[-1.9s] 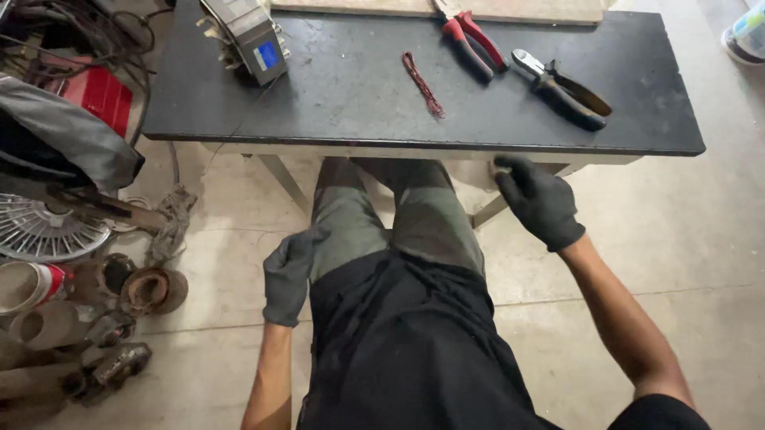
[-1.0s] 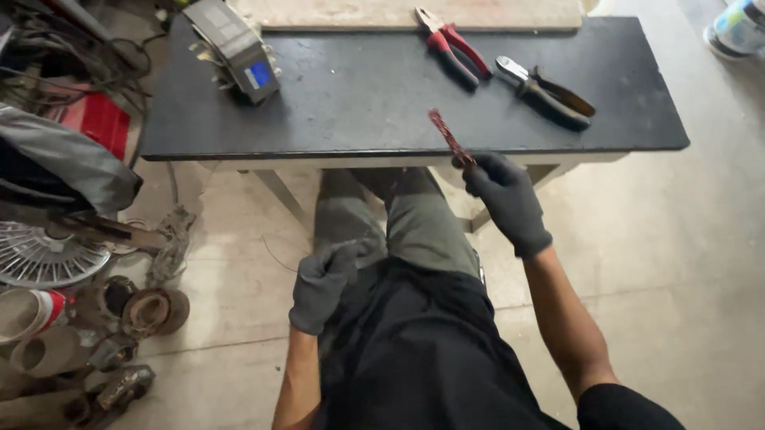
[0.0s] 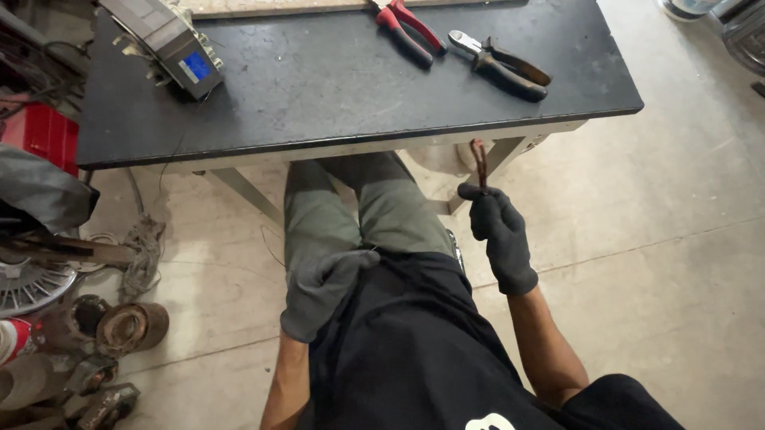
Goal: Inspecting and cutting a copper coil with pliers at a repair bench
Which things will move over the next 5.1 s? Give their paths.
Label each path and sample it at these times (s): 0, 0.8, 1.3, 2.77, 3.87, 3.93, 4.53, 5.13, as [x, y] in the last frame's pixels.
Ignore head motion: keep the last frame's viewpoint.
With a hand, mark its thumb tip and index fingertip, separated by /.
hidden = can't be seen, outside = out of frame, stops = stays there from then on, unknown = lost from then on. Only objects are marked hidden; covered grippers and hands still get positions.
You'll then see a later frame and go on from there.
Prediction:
copper wire bundle: [480, 167] [462, 180] [442, 224] [507, 200] hidden hidden [328, 199] [405, 205]
long thin wire strand: [270, 248] [260, 246] [237, 271] [269, 256] [225, 311] [220, 309] [200, 337] [194, 288]
left hand: [342, 258]/[341, 259] [342, 253]/[340, 260] [338, 246]/[335, 257] [355, 214]/[349, 209] [386, 214]/[382, 204] [380, 214]/[381, 209] [331, 216]/[326, 217] [383, 258]/[384, 250]
right hand: [488, 198]/[469, 189] [473, 205]/[464, 196] [462, 234]/[479, 274] [494, 220]/[493, 214] [377, 261]/[375, 257] [346, 270]/[348, 264] [452, 214]/[446, 203] [394, 221]/[396, 226]

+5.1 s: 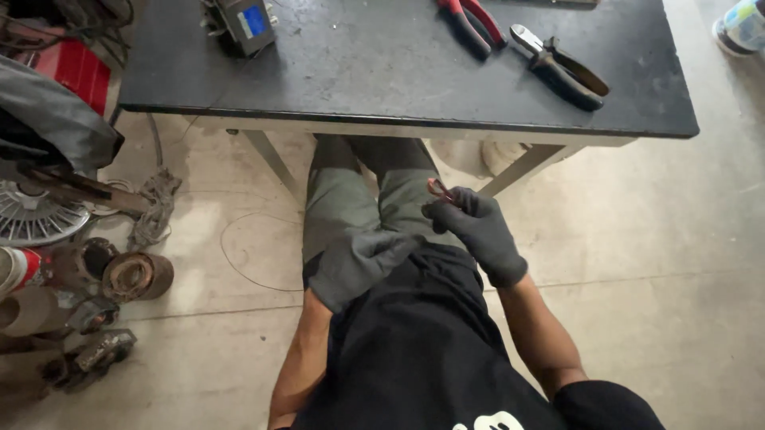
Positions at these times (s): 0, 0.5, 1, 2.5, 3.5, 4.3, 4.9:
copper wire bundle: [443, 193] [435, 206] [431, 236] [430, 241] [426, 240] [424, 245] [419, 245]
long thin wire strand: [222, 245] [217, 255] [294, 242] [275, 233] [264, 246] [271, 235] [279, 239]
left hand: [413, 243]/[413, 236] [408, 242]/[409, 218] [428, 281]/[416, 298] [400, 233]/[407, 229] [416, 240]/[405, 234] [415, 229]/[416, 222] [410, 240]/[403, 239]
right hand: [428, 209]/[430, 214] [435, 216]/[431, 204] [443, 238]/[435, 228] [442, 256]/[447, 238] [438, 257]/[429, 250] [432, 259]/[423, 250] [424, 269]/[411, 278]

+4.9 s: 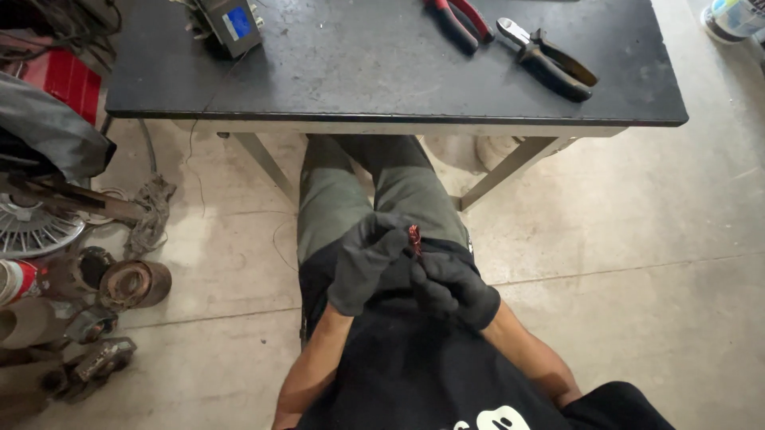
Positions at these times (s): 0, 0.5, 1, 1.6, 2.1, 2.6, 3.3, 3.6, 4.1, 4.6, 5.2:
copper wire bundle: [415, 241] [414, 248] [419, 229] [418, 259] [417, 248] [408, 234] [403, 241] [414, 239] [403, 231] [416, 241] [409, 240]
long thin wire strand: [274, 239] [250, 234] [249, 240] [289, 223] [271, 257] [284, 247] [282, 257] [240, 263] [275, 270] [268, 267] [280, 252]
left hand: [405, 237]/[398, 236] [410, 241]/[421, 229] [415, 229]/[418, 216] [414, 255]/[416, 239] [411, 243]/[413, 240] [402, 236]/[403, 238] [408, 241]/[406, 238] [408, 235]/[414, 239] [401, 233]/[404, 226] [409, 246]/[410, 246] [419, 240]/[413, 239]
right hand: [420, 265]/[408, 274] [431, 265]/[423, 286] [433, 239]/[429, 248] [429, 260]/[415, 278] [423, 270]/[423, 287] [408, 281]/[410, 246] [419, 258]/[425, 276] [423, 258]/[421, 282] [410, 271]/[409, 271] [420, 261]/[407, 283] [417, 260]/[410, 270]

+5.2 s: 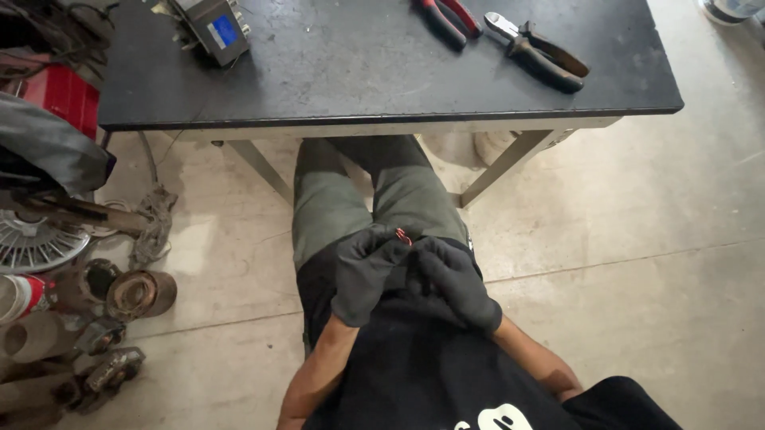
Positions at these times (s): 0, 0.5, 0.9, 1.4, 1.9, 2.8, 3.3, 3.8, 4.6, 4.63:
copper wire bundle: [404, 239] [416, 245] [412, 253] [414, 241] [393, 248] [361, 282] [373, 291] [374, 289] [366, 280] [366, 281]
black and yellow cutting pliers: [535, 51] [535, 51] [535, 51] [535, 51] [535, 51] [510, 166] [441, 275] [443, 275] [435, 265] [436, 266]
long thin wire strand: [275, 257] [277, 255] [278, 253] [244, 256] [247, 242] hidden hidden [276, 220] [237, 206] [235, 206]
left hand: [413, 238]/[408, 237] [413, 249]/[416, 252] [416, 252]/[416, 255] [410, 244]/[410, 242] [393, 231]/[392, 229] [350, 254]/[353, 253] [338, 280]/[342, 280] [345, 280]/[349, 282] [372, 267]/[367, 274] [375, 264]/[365, 276]
right hand: [412, 258]/[406, 269] [411, 261]/[415, 283] [403, 273]/[405, 266] [405, 287]/[401, 250] [497, 116]/[508, 85] [529, 189]/[515, 196] [465, 297]/[461, 301] [470, 293]/[468, 296] [468, 286]/[475, 278] [469, 288]/[462, 276]

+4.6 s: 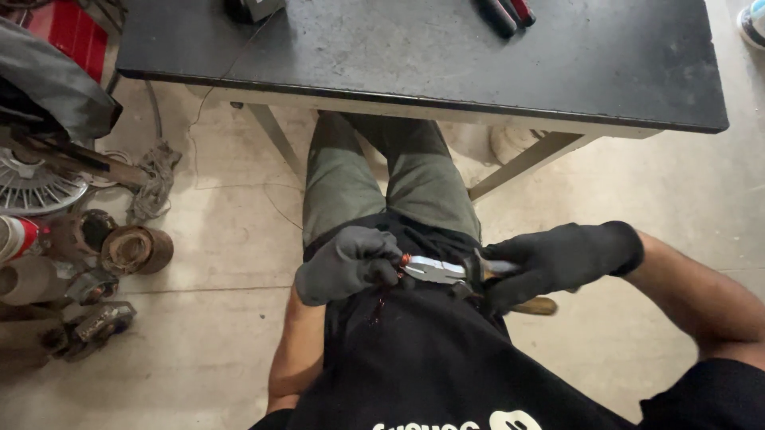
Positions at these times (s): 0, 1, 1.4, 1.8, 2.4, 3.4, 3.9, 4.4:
copper wire bundle: [392, 281] [420, 256] [418, 215] [424, 220] [443, 297] [401, 293] [394, 223] [410, 228]
black and yellow cutting pliers: [478, 278] [521, 167] [579, 41] [591, 58] stops
long thin wire strand: [263, 186] [216, 189] [181, 226] [160, 227] [262, 192] hidden hidden hidden
left hand: [405, 265]/[390, 275] [410, 254]/[389, 260] [405, 232]/[385, 234] [428, 240]/[415, 229] [435, 284]/[444, 279] [434, 284]/[438, 280] [394, 220]/[398, 231] [408, 234]/[401, 250]
right hand: [495, 298]/[485, 283] [507, 185]/[521, 152] [567, 43]/[574, 39] [546, 58]/[548, 50] [465, 284]/[426, 280] [470, 90]/[466, 41] [431, 239]/[428, 231] [414, 259]/[409, 266]

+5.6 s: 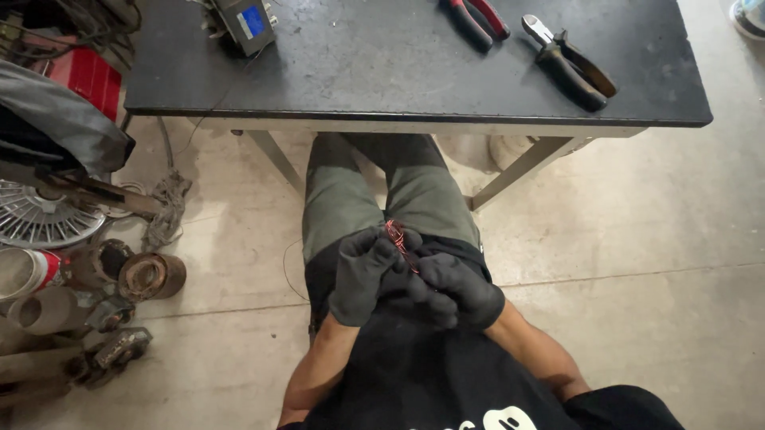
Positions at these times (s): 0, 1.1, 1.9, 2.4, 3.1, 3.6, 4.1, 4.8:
left hand: [398, 247]/[392, 242] [401, 231]/[401, 243] [410, 229]/[412, 244] [418, 247]/[412, 256] [409, 241]/[410, 242] [411, 237]/[406, 243] [416, 241]/[416, 245] [407, 234]/[411, 246]
right hand: [431, 267]/[419, 294] [409, 283]/[407, 257] [421, 266]/[431, 295] [439, 266]/[449, 291] [414, 263]/[413, 266] [408, 271]/[406, 267] [417, 279]/[413, 266] [420, 275]/[404, 275]

